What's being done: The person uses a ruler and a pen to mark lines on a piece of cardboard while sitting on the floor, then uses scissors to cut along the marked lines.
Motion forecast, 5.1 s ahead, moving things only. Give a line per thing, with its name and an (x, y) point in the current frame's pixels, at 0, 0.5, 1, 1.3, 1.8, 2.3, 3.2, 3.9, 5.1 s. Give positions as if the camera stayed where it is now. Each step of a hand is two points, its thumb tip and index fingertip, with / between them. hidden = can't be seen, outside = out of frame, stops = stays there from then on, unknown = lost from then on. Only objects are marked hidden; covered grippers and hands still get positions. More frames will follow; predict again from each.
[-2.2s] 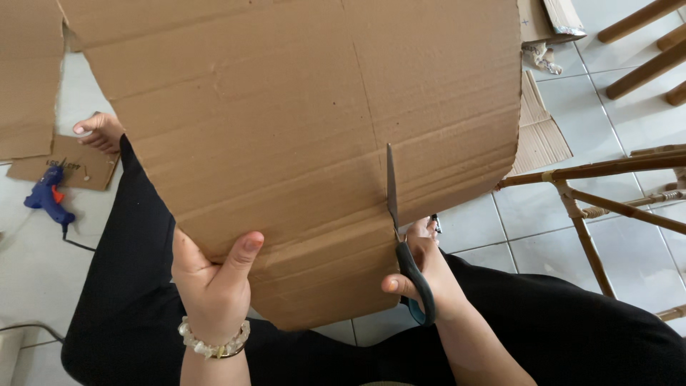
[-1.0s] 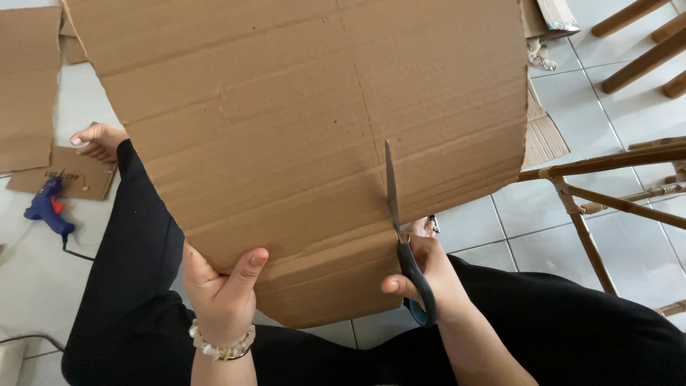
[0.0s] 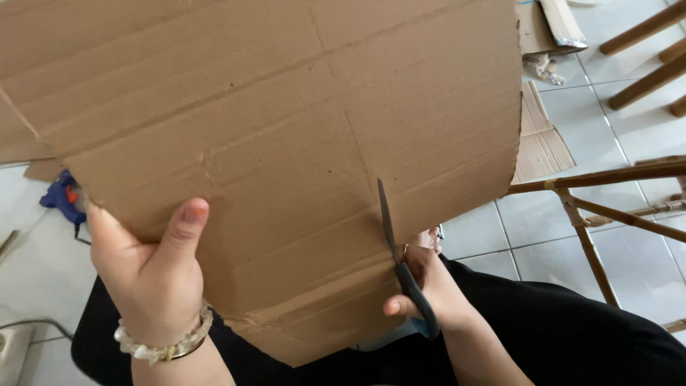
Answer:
large brown cardboard sheet: (284, 155) (282, 159) (274, 162) (279, 165) (286, 171) (290, 174) (304, 185) (325, 195) (326, 203)
black-handled scissors: (399, 263) (400, 260) (398, 259) (399, 258) (400, 253) (400, 253) (402, 251) (415, 253) (419, 251)
left hand: (199, 208)/(128, 156) (200, 214)/(118, 156) (194, 218)/(127, 167) (212, 220)/(144, 170) (217, 222)/(152, 172) (222, 225)/(160, 175) (237, 239)/(180, 190) (256, 247)/(207, 196) (255, 264)/(201, 213)
right hand: (393, 317)/(400, 283) (400, 320)/(395, 281) (385, 312)/(423, 294) (393, 315)/(403, 276) (392, 309)/(376, 275) (390, 308)/(423, 283) (394, 307)/(424, 273) (401, 309)/(411, 277) (410, 311)/(439, 280)

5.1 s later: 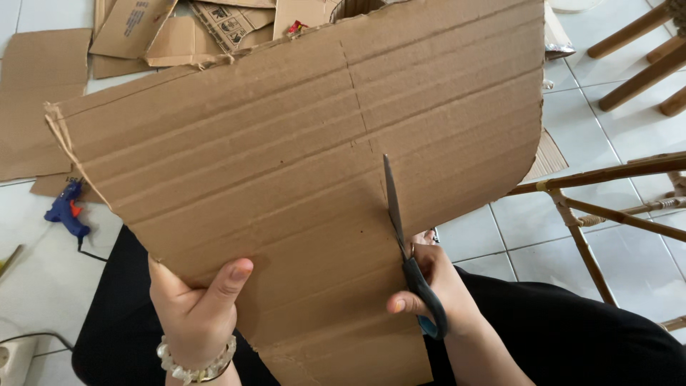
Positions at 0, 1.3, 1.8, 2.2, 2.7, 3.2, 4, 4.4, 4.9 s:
large brown cardboard sheet: (313, 209) (326, 218) (322, 220) (331, 227) (325, 207) (313, 223) (313, 234) (318, 238) (316, 242)
black-handled scissors: (406, 254) (415, 250) (409, 248) (413, 238) (393, 216) (376, 231) (378, 235) (381, 228) (381, 227)
left hand: (245, 270)/(192, 222) (255, 272)/(215, 218) (255, 271)/(213, 221) (269, 275)/(226, 223) (255, 232)/(162, 176) (312, 85)/(283, 110) (306, 89)/(282, 127) (316, 102)/(290, 145) (323, 107)/(300, 145)
right hand: (398, 313)/(428, 282) (407, 312)/(407, 291) (398, 308)/(429, 296) (407, 301)/(398, 280) (384, 272)/(419, 261) (371, 291)/(395, 272) (365, 291)/(418, 276) (376, 285)/(401, 271) (370, 279)/(411, 266)

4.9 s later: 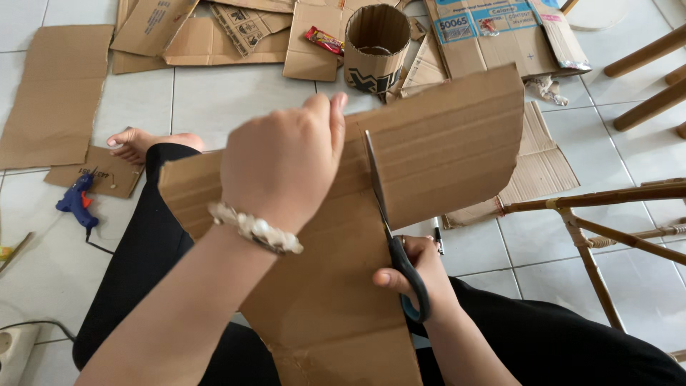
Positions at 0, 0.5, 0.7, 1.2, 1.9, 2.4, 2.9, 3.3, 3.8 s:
large brown cardboard sheet: (325, 241) (324, 237) (322, 232) (315, 225) (310, 224) (312, 229) (320, 249) (214, 192) hidden
black-handled scissors: (389, 231) (385, 219) (379, 216) (372, 207) (364, 203) (360, 202) (362, 184) (467, 162) (568, 115)
left hand: (340, 108)/(315, 144) (341, 112)/(318, 144) (338, 118)/(318, 149) (325, 129)/(314, 151) (321, 146)/(314, 154) (323, 159)/(317, 160) (331, 180)/(323, 184) (251, 166)/(222, 143) (216, 204)/(181, 205)
right hand: (376, 282)/(418, 272) (365, 261)/(413, 261) (362, 256)/(404, 261) (358, 242)/(383, 253) (349, 236)/(374, 247) (345, 227)/(366, 243) (350, 207)/(360, 230) (464, 185)/(443, 190) (522, 165)/(541, 142)

